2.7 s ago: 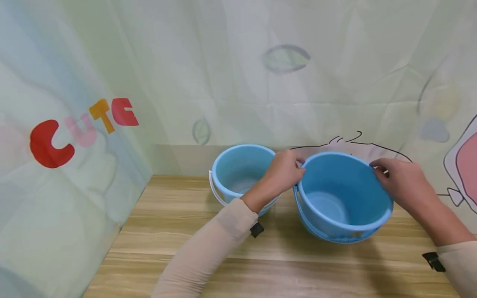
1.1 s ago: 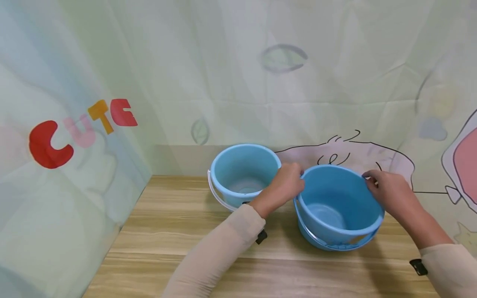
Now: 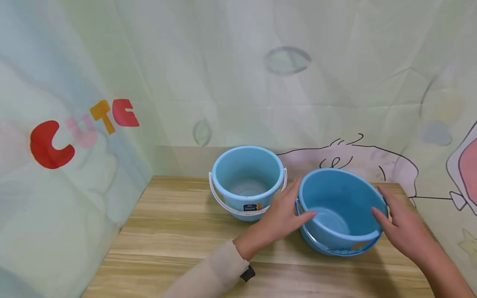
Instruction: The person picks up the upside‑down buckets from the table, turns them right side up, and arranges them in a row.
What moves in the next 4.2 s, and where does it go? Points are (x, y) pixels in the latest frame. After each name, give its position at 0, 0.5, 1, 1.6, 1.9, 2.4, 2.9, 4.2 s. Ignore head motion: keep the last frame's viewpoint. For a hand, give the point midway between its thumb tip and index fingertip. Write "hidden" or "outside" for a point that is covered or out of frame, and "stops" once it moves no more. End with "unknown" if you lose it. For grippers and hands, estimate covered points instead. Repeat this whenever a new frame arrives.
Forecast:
blue bucket with blue handle: (341, 211) (341, 211) (339, 208) (337, 202) (336, 199) (335, 193) (332, 187) (332, 185)
left hand: (302, 192) (301, 198) (298, 196) (296, 187) (296, 183) (294, 177) (292, 170) (293, 169)
right hand: (362, 194) (367, 199) (365, 197) (362, 191) (360, 188) (358, 183) (355, 176) (356, 175)

